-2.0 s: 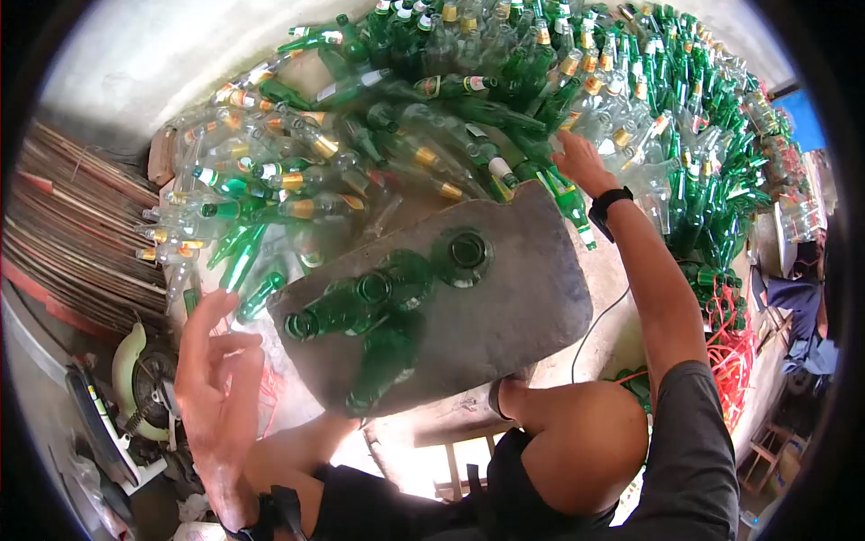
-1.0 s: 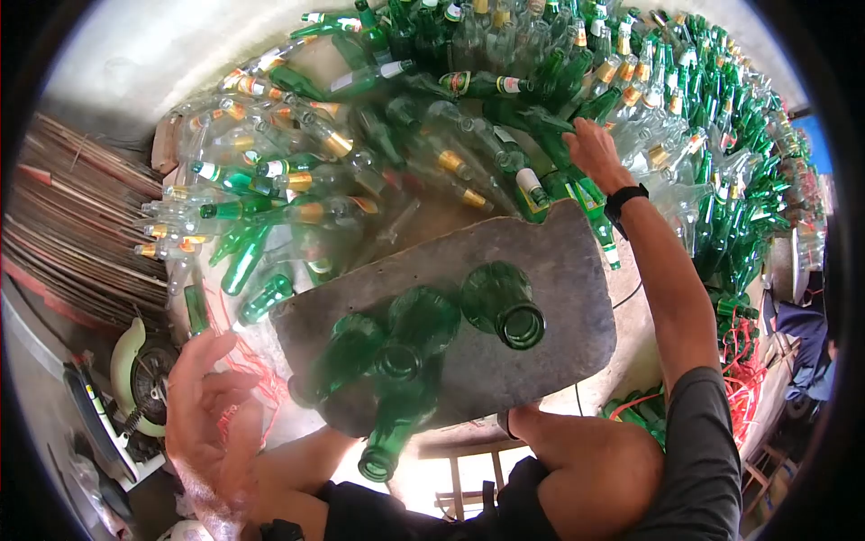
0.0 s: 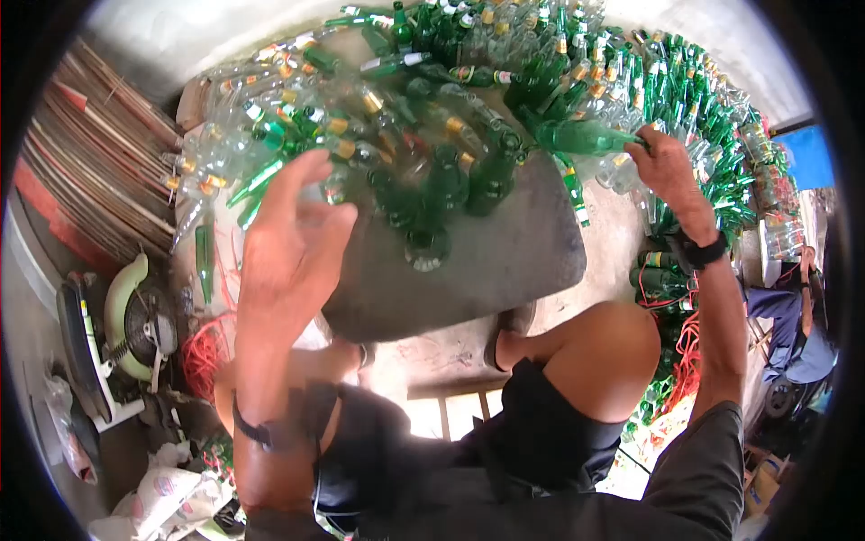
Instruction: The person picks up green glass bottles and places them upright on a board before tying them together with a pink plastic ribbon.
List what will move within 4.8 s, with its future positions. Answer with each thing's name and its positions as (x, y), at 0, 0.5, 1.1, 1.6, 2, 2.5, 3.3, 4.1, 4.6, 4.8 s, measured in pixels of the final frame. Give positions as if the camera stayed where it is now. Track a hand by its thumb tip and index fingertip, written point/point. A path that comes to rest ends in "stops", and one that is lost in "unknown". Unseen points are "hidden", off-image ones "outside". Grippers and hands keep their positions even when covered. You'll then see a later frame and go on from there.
green glass bottle: (584, 137) (567, 227) (484, 236) (471, 230) stops
green glass bottle: (510, 102) (510, 102) (510, 102) (510, 102) (510, 102) (510, 102) (542, 134) (563, 125) (608, 171) (592, 205)
left hand: (344, 214)/(321, 156) (351, 212)/(327, 154) (345, 215)/(319, 154) (337, 219)/(313, 158) (341, 219)/(321, 159) (344, 216)/(327, 162) (336, 211)/(322, 163) (350, 213)/(340, 162) stops
right hand: (629, 144)/(643, 147) (620, 225)/(635, 216) (515, 236)/(534, 220) (480, 223)/(497, 207) (493, 227)/(503, 201) (602, 182)/(606, 190) (559, 155)/(559, 166) (599, 140)/(595, 155) (679, 188)/(673, 207) (662, 205)/(660, 218)

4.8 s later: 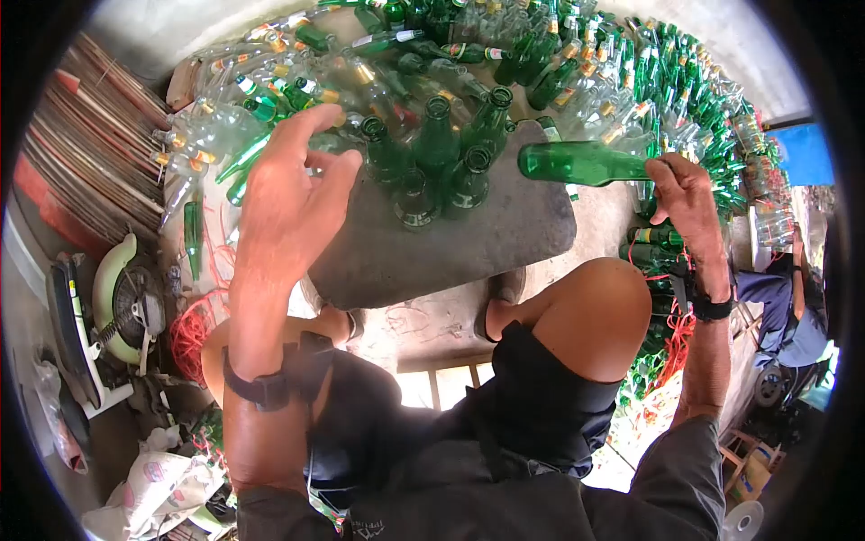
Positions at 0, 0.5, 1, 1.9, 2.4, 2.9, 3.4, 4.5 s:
green glass bottle: (581, 164) (532, 187) (512, 180) (516, 176) stops
green glass bottle: (551, 84) (551, 84) (551, 84) (551, 84) (551, 84) (551, 84) (547, 84) (605, 155)
right hand: (651, 164)/(649, 178) (581, 171)/(593, 171) (535, 162)/(554, 152) (540, 176)/(542, 136) (603, 115)/(603, 110) (581, 74)/(578, 54) (565, 76)/(569, 66) (653, 139)/(660, 128)

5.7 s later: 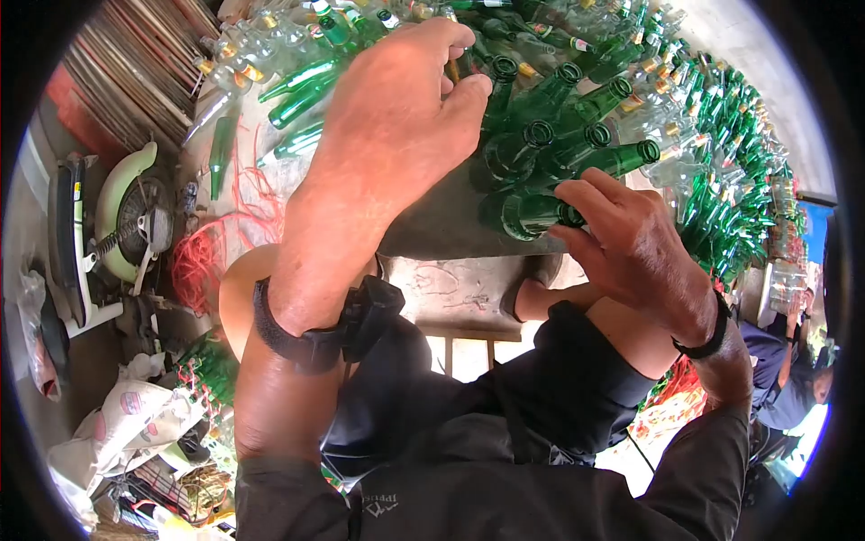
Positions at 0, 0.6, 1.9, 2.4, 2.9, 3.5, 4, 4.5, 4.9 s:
green glass bottle: (617, 61) (617, 61) (617, 61) (596, 55) (597, 62) (631, 86) (690, 135) (654, 217) (599, 212)
left hand: (473, 80)/(459, 42) (467, 82)/(459, 44) (470, 86)/(481, 47) (451, 84)/(446, 53) (456, 88)/(458, 55) (470, 97)/(473, 60) (488, 88)/(486, 49) (488, 94)/(479, 58) (484, 92)/(483, 58)
right hand: (565, 233)/(573, 203) (538, 230)/(551, 213) (656, 74)/(655, 63) (620, 53)/(623, 32) (618, 62)/(625, 58) (658, 90)/(663, 84) (731, 144)/(736, 133) (703, 236)/(709, 216) (645, 236)/(652, 211)

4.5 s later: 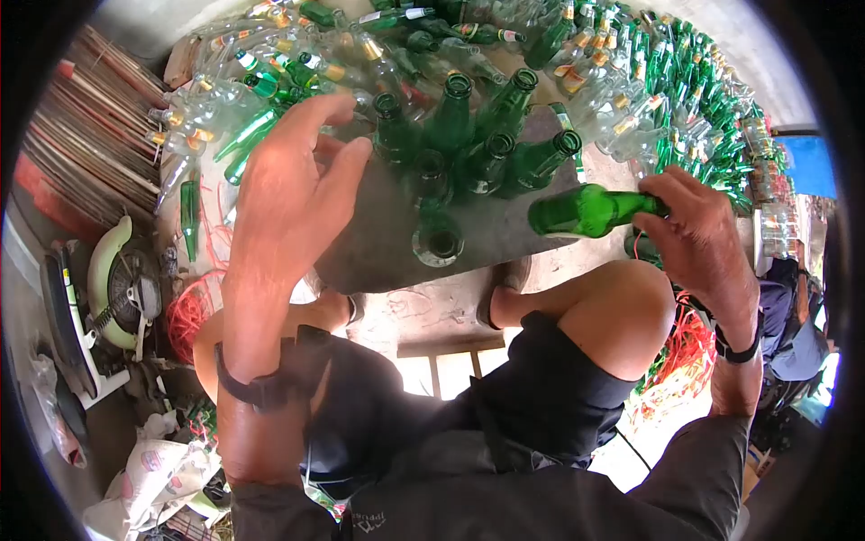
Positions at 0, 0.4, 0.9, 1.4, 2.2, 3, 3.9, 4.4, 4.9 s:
green glass bottle: (589, 211) (520, 223) (499, 218) (493, 222) (502, 222) stops
left hand: (359, 145)/(349, 108) (354, 145)/(351, 107) (358, 146)/(352, 110) (355, 151)/(347, 116) (360, 151)/(360, 107) (333, 145)/(339, 107) (362, 128)/(352, 98) (358, 140)/(352, 100) (359, 152)/(352, 110)
right hand: (649, 220)/(651, 197) (573, 239)/(573, 212) (536, 237)/(543, 216) (524, 239)/(529, 217) (636, 112)/(636, 112) (565, 32)/(565, 12) (562, 30)/(563, 19) (566, 37)/(566, 29) (565, 49)/(565, 41)

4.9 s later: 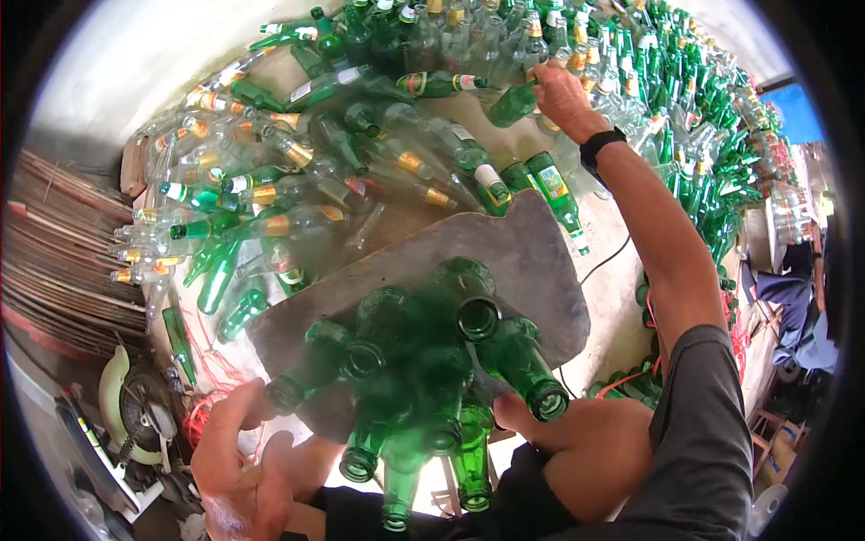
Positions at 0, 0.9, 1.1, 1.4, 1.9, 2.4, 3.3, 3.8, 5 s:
green glass bottle: (515, 104) (641, 295) (614, 380) (554, 427) (535, 429) (527, 434) (536, 423) stops
left hand: (281, 431)/(253, 381) (278, 466)/(247, 417) (278, 469)/(245, 422) (282, 473)/(248, 428) (278, 479)/(245, 436) (281, 480)/(248, 443) (264, 485)/(227, 449) (261, 454)/(225, 394) (249, 445)/(215, 390)
right hand: (541, 87)/(539, 76) (724, 293)/(734, 264) (675, 387)/(687, 370) (604, 450)/(611, 437) (565, 465)/(565, 459) (555, 472)/(549, 470) (535, 169)/(534, 140) (391, 142)/(383, 119) (367, 114)/(366, 110)

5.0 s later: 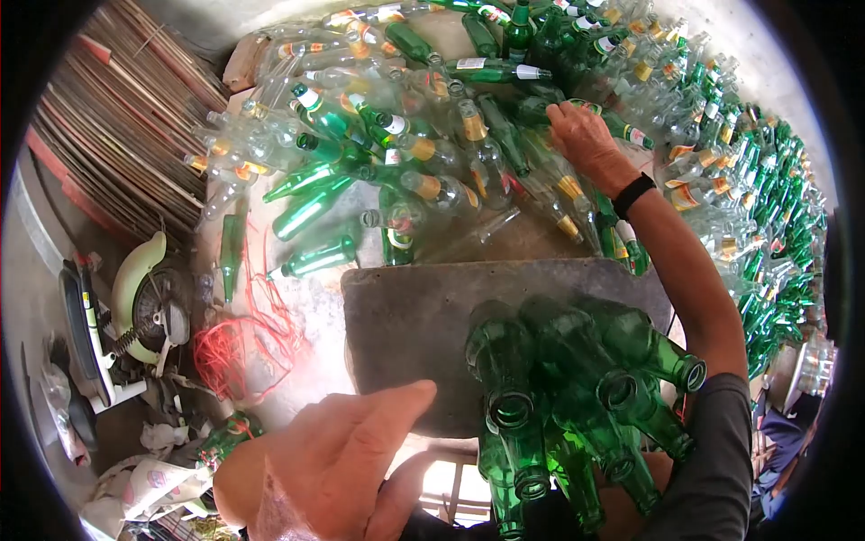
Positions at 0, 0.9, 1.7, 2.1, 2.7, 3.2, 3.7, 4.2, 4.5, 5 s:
green glass bottle: (549, 100) (800, 333) (677, 440) (669, 438) (675, 447) stops
pink plastic ribbon: hidden hidden hidden hidden hidden hidden (730, 460) (690, 537) outside outside
left hand: (415, 452)/(425, 385) (420, 488)/(432, 445) (422, 447)/(425, 390) (415, 432)/(415, 369) (409, 417)/(410, 358) (397, 407)/(398, 353) (379, 414)/(375, 359) outside unknown
right hand: (556, 123)/(558, 120) (798, 338)/(810, 322) (691, 429)/(693, 429) (682, 431)/(684, 429) (679, 444)/(688, 439) (703, 477)/(718, 468) (720, 464)/(722, 459) outside outside outside

